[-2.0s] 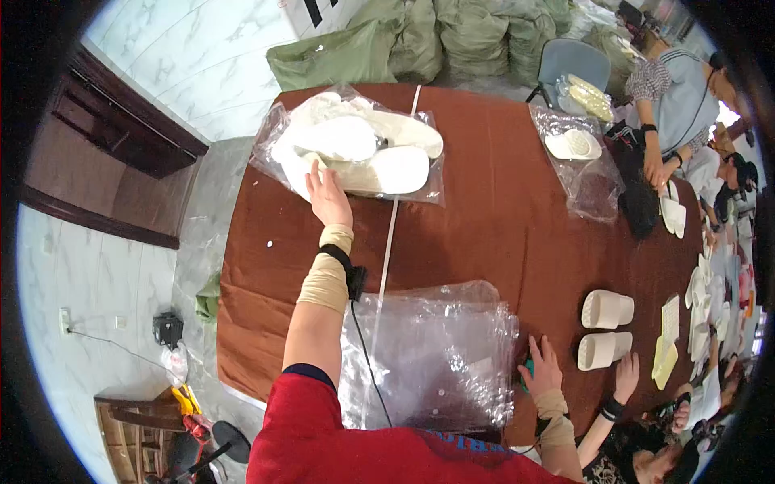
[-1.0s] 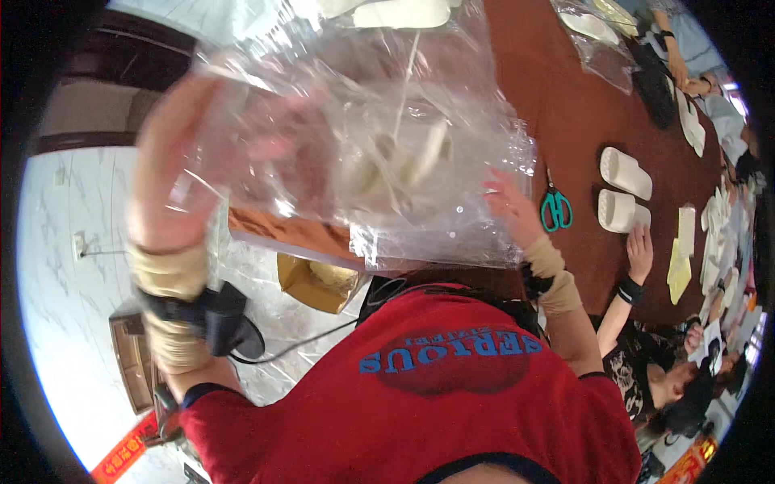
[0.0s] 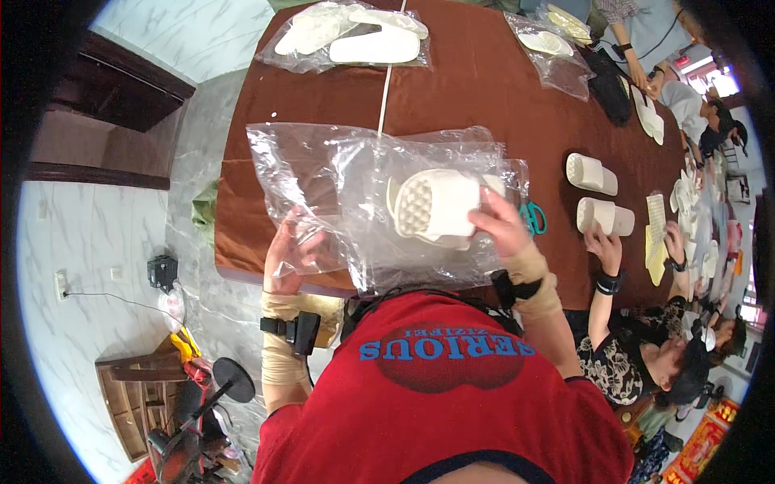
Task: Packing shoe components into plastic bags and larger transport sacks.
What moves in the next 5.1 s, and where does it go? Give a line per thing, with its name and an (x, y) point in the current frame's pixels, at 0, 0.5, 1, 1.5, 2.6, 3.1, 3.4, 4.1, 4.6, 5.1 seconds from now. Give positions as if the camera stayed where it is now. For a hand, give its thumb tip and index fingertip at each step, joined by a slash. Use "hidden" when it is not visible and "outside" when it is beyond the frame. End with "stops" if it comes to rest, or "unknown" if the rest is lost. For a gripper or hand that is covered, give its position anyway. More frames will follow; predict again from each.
cream slide slipper: (441, 203) (623, 161) (604, 161) (454, 184) (454, 184) (454, 184) (454, 184) (454, 184) (454, 184) (445, 182)
cream slide slipper: (434, 232) (589, 189) (528, 208) (447, 245) (447, 245) (447, 245) (447, 245) (439, 240) (436, 238) (504, 208)
clear plastic bag: (357, 200) (447, 214) (439, 215) stops
teal-handled scissors: (532, 214) (532, 214) hidden hidden (546, 225) (493, 229) (483, 223) (552, 219) stops
left hand: (284, 229)/(301, 211) (371, 235)/(373, 225) (403, 264)/(413, 229) (391, 255)/(387, 230) (451, 222)/(456, 225) (441, 223)/(447, 225) (439, 225)/(447, 229) (240, 319)/(244, 313) (276, 258)/(270, 249) (413, 207)/(410, 182)
right hand: (473, 211)/(466, 192) (628, 186)/(636, 170) (634, 185)/(630, 166) (526, 203)/(530, 192) (543, 240)/(560, 212) (494, 252)/(498, 211) (484, 242)/(488, 207) (472, 227)/(477, 229) (445, 233)/(449, 236) (508, 227)/(509, 211)

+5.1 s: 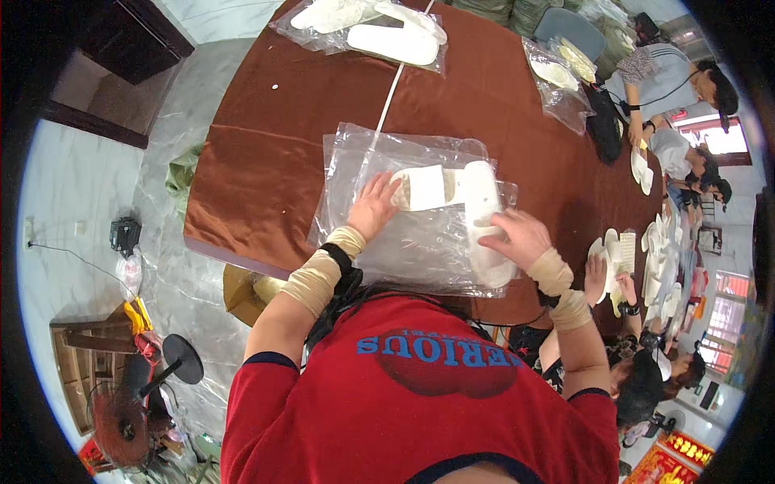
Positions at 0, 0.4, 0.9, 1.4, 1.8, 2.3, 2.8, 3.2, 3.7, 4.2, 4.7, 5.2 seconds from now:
cream slide slipper: (430, 188) (427, 195) (525, 186) (579, 192) (579, 192) (579, 192) (579, 192) (579, 192) hidden hidden hidden hidden
cream slide slipper: (486, 223) (470, 194) (532, 164) (585, 183) (585, 183) (585, 183) (585, 183) (585, 183) hidden hidden hidden hidden
cream slide slipper: (392, 44) (392, 44) (392, 44) (392, 44) (392, 44) (392, 44) (386, 50) (409, 41) (419, 221) (429, 226) (427, 228) (425, 215)
cream slide slipper: (412, 18) (412, 18) (412, 18) (412, 18) (412, 18) (412, 18) (411, 25) (444, 32) (397, 174) (408, 177) stops
clear plastic bag: (398, 35) (398, 35) (398, 35) (398, 35) (398, 35) (398, 35) (398, 41) (414, 34) (407, 204) (419, 211) stops
left hand: (394, 207)/(397, 181) (393, 217)/(393, 182) (388, 213)/(384, 178) (375, 217)/(375, 187) (381, 222)/(375, 185) (335, 83)/(338, 73) (427, 72)/(440, 63) outside (323, 220)/(315, 201) (363, 217)/(364, 187) (366, 216)/(365, 187) unknown
right hand: (489, 241)/(492, 226) (480, 211)/(478, 210) (532, 208)/(538, 200) (428, 247)/(424, 225) (433, 222)/(433, 197) (436, 230)/(442, 202) (430, 238)/(437, 208) (432, 232)/(438, 204) (427, 236)/(434, 214) (493, 235)/(496, 220) (472, 227)/(472, 219) (459, 195)/(465, 188)

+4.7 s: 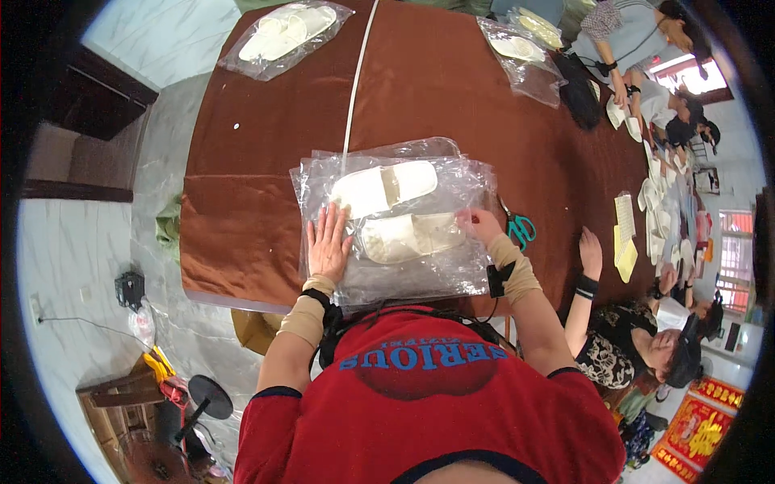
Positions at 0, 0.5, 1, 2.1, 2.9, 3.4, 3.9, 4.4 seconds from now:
cream slide slipper: (414, 236) (409, 224) (461, 224) (476, 228) (587, 228) stops
cream slide slipper: (384, 189) (386, 188) (451, 180) (475, 184) (606, 228) stops
cream slide slipper: (297, 31) (297, 31) (297, 31) (297, 31) (297, 31) (314, 24) (340, 86) (389, 205)
cream slide slipper: (269, 31) (269, 31) (269, 31) (269, 31) (269, 31) (283, 22) (305, 94) (359, 241)
clear plastic bag: (285, 38) (285, 38) (285, 38) (285, 38) (285, 38) (298, 24) (324, 96) (371, 223)
right hand: (461, 225)/(459, 217) (440, 195)/(445, 186) (503, 197)/(508, 191) (522, 204)/(522, 205) (425, 233)/(421, 208) (424, 240)/(421, 216) (420, 228)/(418, 202) (427, 232)/(421, 211)

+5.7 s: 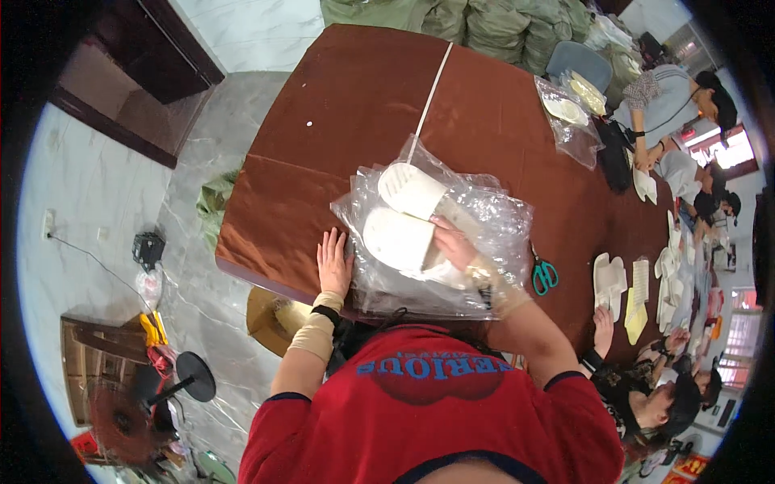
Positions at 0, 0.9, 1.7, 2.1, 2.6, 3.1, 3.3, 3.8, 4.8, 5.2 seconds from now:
cream slide slipper: (424, 200) (446, 228) (540, 207) (477, 224) stops
cream slide slipper: (408, 244) (438, 268) (497, 236) (449, 256) stops
clear plastic bag: (424, 230) (439, 244) (426, 243) (433, 243) stops
teal-handled scissors: (541, 272) (541, 272) (541, 272) (541, 272) (540, 268) (537, 281) (508, 288) (501, 277) (538, 283) hidden
left hand: (351, 255)/(343, 234) (374, 238)/(379, 210) (400, 251)/(397, 218) (397, 251)/(394, 219) (431, 263)/(436, 248) (453, 300)/(461, 277) (458, 287)/(464, 258) (468, 268)/(464, 271) (286, 298)/(294, 300) (257, 366)/(261, 364)
right hand: (433, 241)/(425, 229) (447, 266)/(436, 256) (527, 256)/(526, 240) (473, 267)/(466, 257) (539, 279)/(549, 264) (529, 287)/(542, 269) (504, 295)/(513, 273) (497, 291)/(506, 271) (544, 270)/(551, 259) (511, 241)/(510, 230)

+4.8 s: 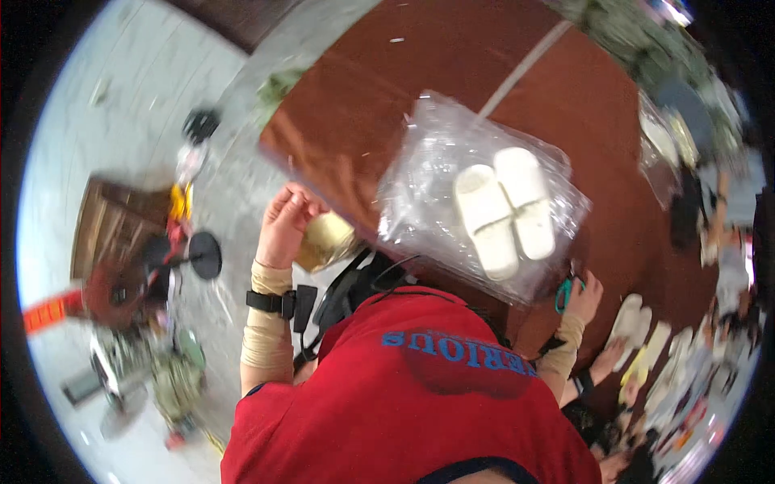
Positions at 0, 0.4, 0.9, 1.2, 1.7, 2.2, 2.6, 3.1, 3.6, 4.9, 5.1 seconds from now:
large green woven sack: (279, 93) (279, 93) (279, 93) (279, 93) (279, 93) (279, 93) (279, 93) (279, 93) (279, 93) (282, 66) (264, 12)
left hand: (301, 199)/(308, 204) (259, 264)/(264, 264) (288, 250)/(290, 249) (294, 305)/(297, 303) (295, 322)/(298, 319) (267, 335)/(272, 335) (215, 326)/(217, 323) (208, 332)/(212, 334) (165, 183)/(170, 182) (292, 49)/(298, 51) outside
right hand: (577, 278)/(588, 270) (558, 232)/(561, 220) (517, 208)/(515, 196) (491, 196)/(486, 187) (454, 200)/(450, 194) (326, 185)/(326, 180) (240, 220)/(240, 214) (237, 215)/(239, 208) (239, 139)/(246, 137) (242, 136)/(251, 139) (226, 75)/(239, 70)

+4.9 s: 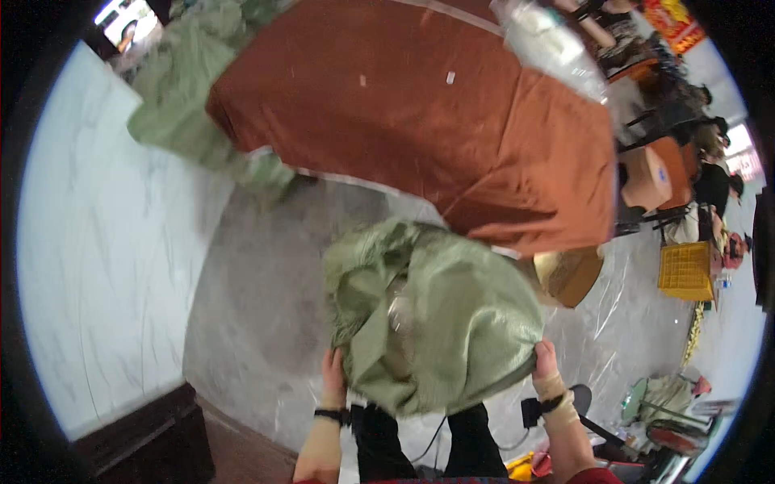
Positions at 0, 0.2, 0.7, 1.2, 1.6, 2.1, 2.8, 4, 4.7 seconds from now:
large green woven sack: (430, 317) (386, 319) hidden outside outside (440, 10) hidden outside outside
left hand: (343, 349)/(343, 341) (240, 365)/(244, 350) unknown
right hand: (540, 342)/(535, 331) (564, 342)/(548, 321) unknown

